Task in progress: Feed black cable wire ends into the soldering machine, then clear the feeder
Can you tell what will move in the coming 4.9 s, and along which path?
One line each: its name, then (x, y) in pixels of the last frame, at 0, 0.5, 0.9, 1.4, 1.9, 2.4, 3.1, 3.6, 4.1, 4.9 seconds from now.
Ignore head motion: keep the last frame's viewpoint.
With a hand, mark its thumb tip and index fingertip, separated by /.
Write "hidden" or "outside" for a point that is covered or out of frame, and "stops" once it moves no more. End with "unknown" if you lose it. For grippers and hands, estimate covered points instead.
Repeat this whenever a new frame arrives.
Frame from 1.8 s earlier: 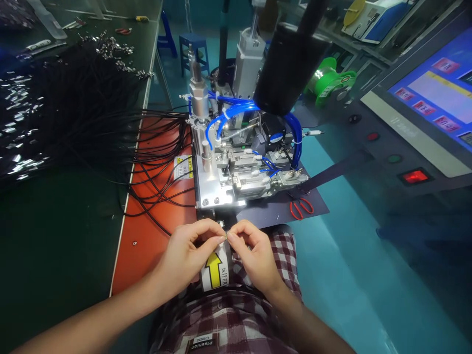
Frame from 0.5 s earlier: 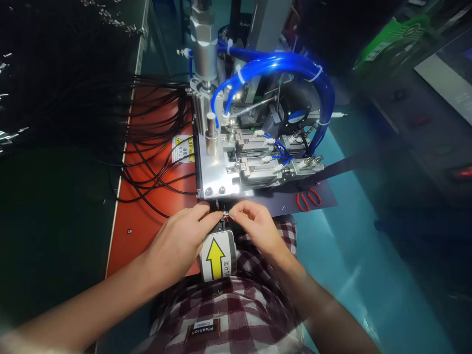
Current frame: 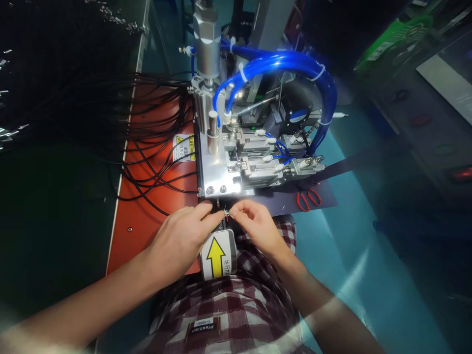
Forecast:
left hand: (207, 223)/(222, 217) (207, 228)/(221, 217) (209, 221)/(221, 218) (204, 222)/(217, 221) (207, 221)/(218, 224) (204, 223)/(216, 223) (204, 223)/(215, 223) (204, 223)/(216, 222) (206, 222)/(215, 223) (200, 229)/(215, 222)
right hand: (231, 210)/(233, 218) (232, 211)/(233, 218) (232, 211)/(233, 217) (230, 209)/(232, 216) (230, 209)/(233, 216) (231, 213)/(232, 220) (231, 212)/(233, 220) (225, 207)/(225, 211) (230, 209)/(230, 215) (228, 207)/(232, 217)

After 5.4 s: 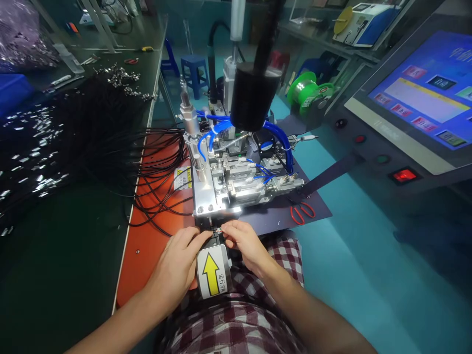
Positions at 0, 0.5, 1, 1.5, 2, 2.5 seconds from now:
left hand: (194, 248)/(211, 236) (200, 246)/(214, 233) (194, 243)/(211, 232) (184, 264)/(190, 237) (183, 262)/(190, 238) (172, 251)/(177, 227)
right hand: (221, 225)/(224, 233) (222, 224)/(225, 234) (221, 226)/(226, 235) (222, 225)/(226, 233) (232, 222)/(231, 231) (240, 230)/(240, 239)

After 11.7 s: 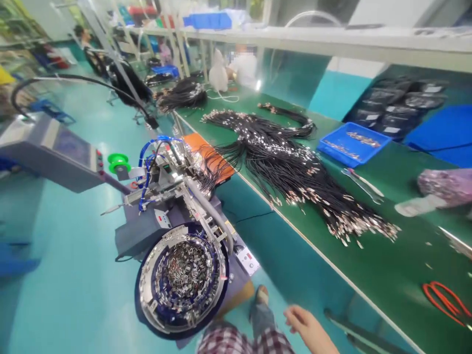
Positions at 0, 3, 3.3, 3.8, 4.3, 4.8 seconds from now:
orange-handled scissors: (450, 303) (236, 189) (202, 193) (199, 201) stops
right hand: (283, 310)/(286, 325) (268, 208)/(266, 210) (228, 205)/(225, 204) (212, 208)/(209, 207) (209, 211)/(202, 210) (208, 210)/(201, 208)

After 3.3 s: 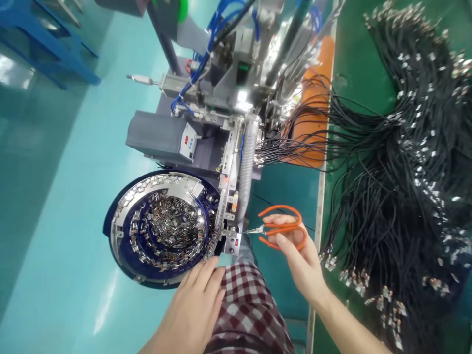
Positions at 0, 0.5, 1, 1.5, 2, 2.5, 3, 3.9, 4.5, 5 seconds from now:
orange-handled scissors: (277, 228) (244, 185) (238, 180) (238, 178) (241, 177) (242, 177) (236, 176) stops
left hand: (220, 289)/(227, 270) (234, 239)/(234, 221) (235, 226)/(234, 212) (236, 226)/(236, 214) (241, 219)/(233, 198) (248, 239)/(250, 222) (224, 259)/(225, 241) (212, 274)/(210, 254) stops
right hand: (280, 233)/(276, 223) (249, 197)/(245, 189) (241, 194)/(235, 185) stops

